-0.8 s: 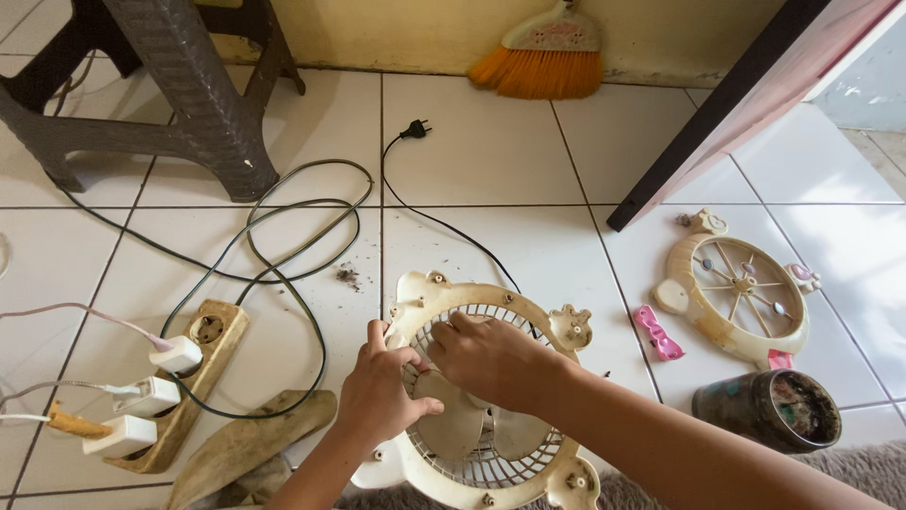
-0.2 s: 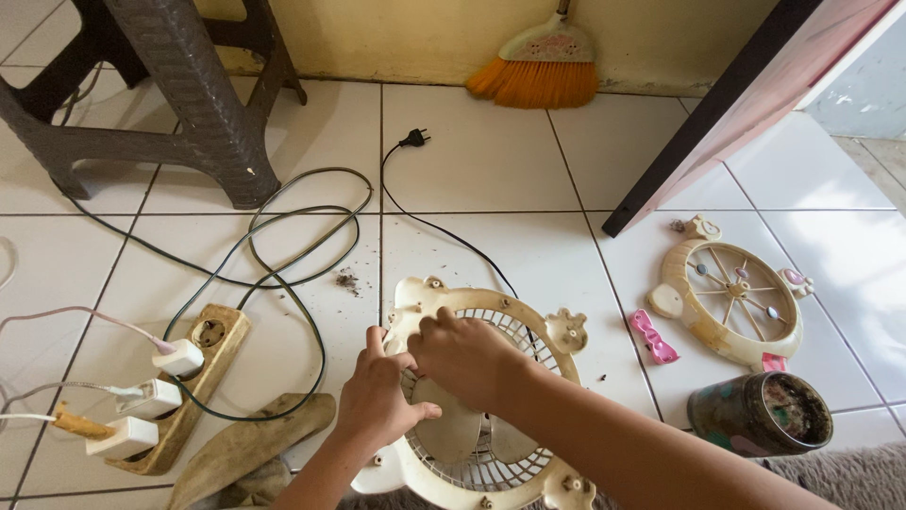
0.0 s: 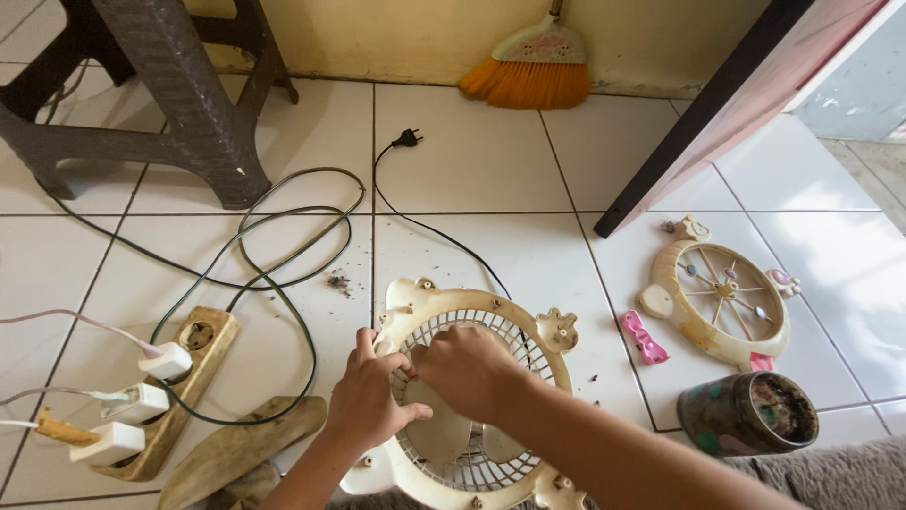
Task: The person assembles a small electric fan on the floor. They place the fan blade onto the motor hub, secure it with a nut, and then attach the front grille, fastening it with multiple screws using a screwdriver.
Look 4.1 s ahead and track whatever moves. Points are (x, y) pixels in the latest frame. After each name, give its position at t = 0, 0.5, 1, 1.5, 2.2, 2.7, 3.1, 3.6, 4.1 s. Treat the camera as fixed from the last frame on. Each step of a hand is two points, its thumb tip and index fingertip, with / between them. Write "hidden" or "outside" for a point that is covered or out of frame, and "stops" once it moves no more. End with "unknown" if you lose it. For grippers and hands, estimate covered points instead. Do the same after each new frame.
translucent beige fan blade: (469, 402) (469, 401) (468, 404) (468, 403) (466, 399) (463, 395) (463, 395) (461, 396) (451, 389)
right hand: (445, 376)/(439, 359) (453, 381)/(438, 361) (437, 375)/(426, 355) (443, 376)/(437, 359) (447, 372)/(439, 359) (460, 371)/(446, 336) (439, 374)/(440, 361) (449, 381)/(445, 363) (448, 370)/(444, 353)

